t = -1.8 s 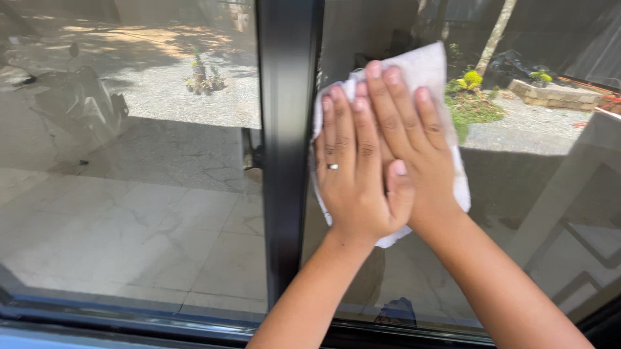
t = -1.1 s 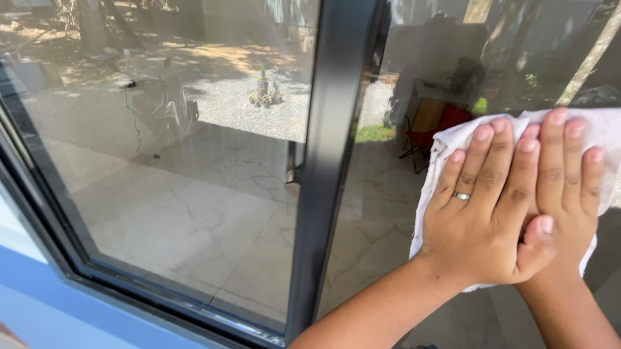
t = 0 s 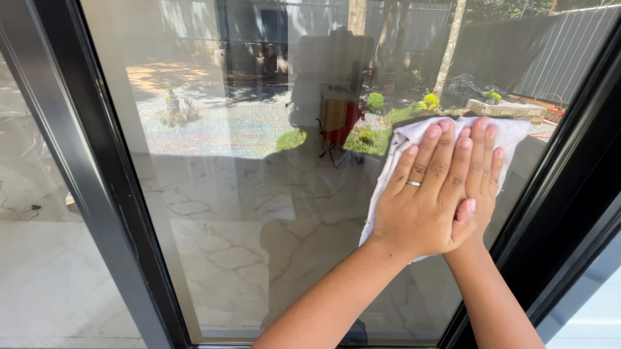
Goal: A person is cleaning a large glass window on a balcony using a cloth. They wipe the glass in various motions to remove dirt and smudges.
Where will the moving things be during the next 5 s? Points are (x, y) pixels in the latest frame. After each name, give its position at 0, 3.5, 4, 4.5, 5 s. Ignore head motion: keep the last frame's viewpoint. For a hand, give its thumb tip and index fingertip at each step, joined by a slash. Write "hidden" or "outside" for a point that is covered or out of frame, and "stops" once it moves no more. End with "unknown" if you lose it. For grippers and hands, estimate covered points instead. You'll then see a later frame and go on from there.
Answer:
white cleaning cloth: (441, 174) outside outside outside outside
left hand: (471, 202)/(465, 144) outside outside outside outside

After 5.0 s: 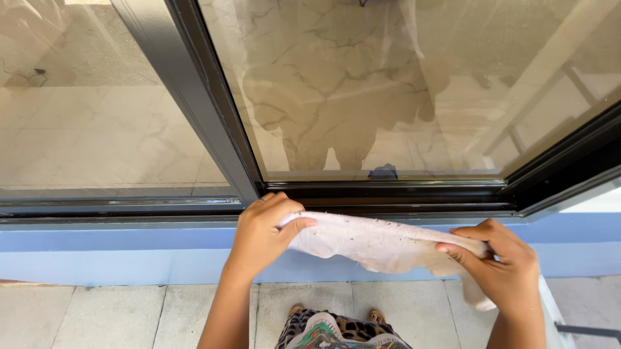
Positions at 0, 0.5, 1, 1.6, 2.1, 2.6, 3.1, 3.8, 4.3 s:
white cleaning cloth: (378, 244) (371, 246) (356, 262) (358, 259) (338, 259) (290, 263) (294, 253) (304, 218) (295, 217)
left hand: (315, 226)/(303, 221) (285, 198)/(287, 201) (293, 236)/(289, 227) (372, 281)/(371, 262) (332, 272)/(337, 260) (252, 253)/(271, 248) (236, 250)/(249, 238) (261, 228)/(265, 218) (253, 237)/(253, 225)
right hand: (444, 255)/(455, 240) (448, 276)/(463, 271) (426, 268)/(428, 267) unknown

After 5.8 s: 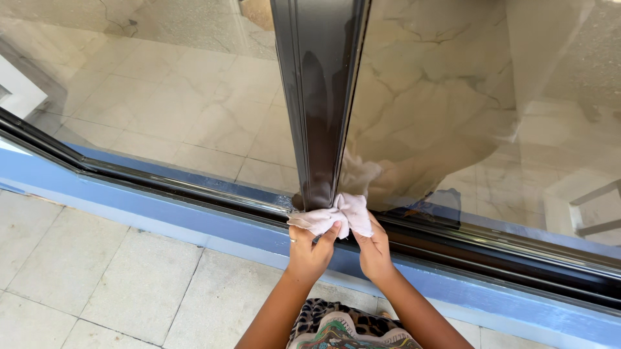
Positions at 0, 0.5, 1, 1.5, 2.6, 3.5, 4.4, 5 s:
white cleaning cloth: (335, 217) (366, 242) (396, 227) (393, 222) (401, 237) (394, 214) stops
left hand: (337, 225)/(340, 221) (327, 258)/(326, 254) (360, 236)/(350, 229) (391, 248)/(360, 233) (348, 237)/(359, 235) (364, 240)/(360, 220) (377, 226)/(388, 213) (376, 226)/(384, 215)
right hand: (356, 228)/(345, 211) (410, 260)/(395, 278) (432, 256)/(422, 243) (432, 254)/(412, 240) (440, 263)/(443, 252) (428, 230)/(405, 236) (385, 236)/(390, 220) (385, 233)/(382, 218)

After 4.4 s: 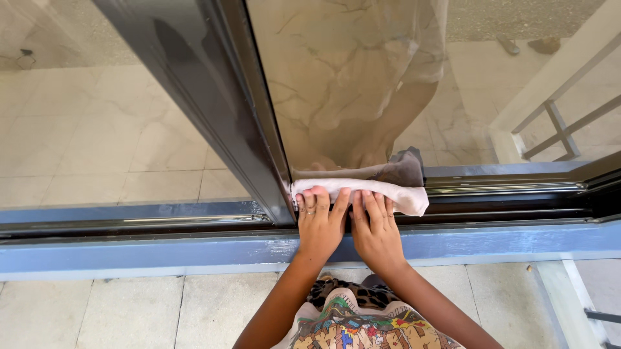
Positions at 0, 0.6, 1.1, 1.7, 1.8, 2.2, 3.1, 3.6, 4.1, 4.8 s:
white cleaning cloth: (359, 191) (358, 194) (361, 194) (389, 194) (397, 193) (437, 192) (513, 186) (523, 185) (535, 174) (488, 179)
left hand: (344, 209)/(351, 194) (344, 210)/(348, 197) (346, 213)/(352, 198) (377, 213)/(386, 197) (385, 213)/(395, 197) (426, 211)/(440, 195) (501, 205)/(529, 191) (516, 202)/(546, 188) (536, 195)/(565, 179) (479, 198)/(500, 181)
right hand: (355, 218)/(355, 201) (355, 213)/(347, 200) (361, 215)/(353, 202) (396, 214)/(384, 202) (404, 214)/(392, 203) (439, 212)/(431, 201) (503, 210)/(506, 194) (513, 209)/(517, 193) (510, 198)/(526, 179) (462, 205)/(474, 183)

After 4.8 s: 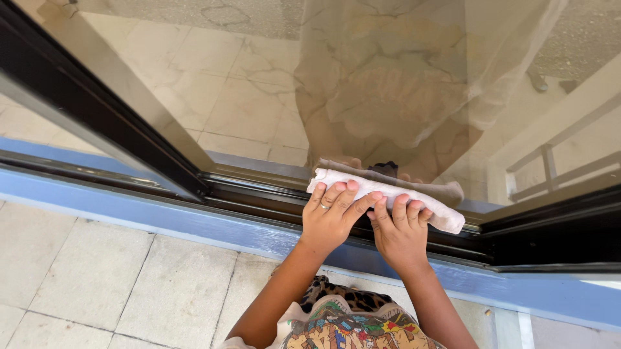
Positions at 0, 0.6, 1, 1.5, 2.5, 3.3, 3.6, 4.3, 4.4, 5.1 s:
white cleaning cloth: (387, 197) (307, 179) (269, 171) (262, 166) (303, 167) (415, 184) (454, 196) (473, 194) (483, 188) (478, 177)
left hand: (363, 212)/(380, 199) (273, 192)/(286, 180) (235, 185)/(245, 171) (226, 182)/(235, 166) (270, 183)/(284, 166) (383, 201)/(407, 186) (425, 214)/(455, 201) (462, 216)/(485, 200) (472, 213)/(498, 195) (455, 202)/(487, 183)
right hand: (372, 219)/(381, 200) (306, 200)/(299, 183) (272, 192)/(257, 175) (267, 186)/(248, 170) (308, 187)/(293, 170) (400, 203)/(402, 187) (431, 213)/(442, 198) (444, 214)/(465, 196) (449, 209)/(475, 189) (439, 195)/(470, 175)

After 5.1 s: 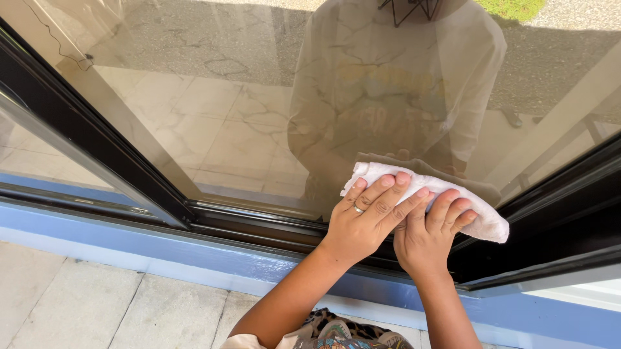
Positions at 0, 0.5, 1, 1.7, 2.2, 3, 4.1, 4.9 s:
white cleaning cloth: (427, 195) (354, 176) (260, 161) (222, 166) (208, 136) (259, 138) (457, 173) (434, 214)
left hand: (402, 214)/(425, 195) (324, 197)/(332, 175) (234, 184)/(229, 159) (190, 184)/(187, 164) (176, 158)/(169, 133) (222, 158)/(228, 131) (425, 192)/(456, 169) (436, 232)/(459, 216)
right hand: (404, 216)/(426, 195) (334, 202)/(349, 175) (252, 188)/(253, 159) (222, 189)/(216, 165) (203, 164)/(198, 134) (256, 166)/(254, 137) (425, 188)/(450, 162) (417, 232)/(444, 214)

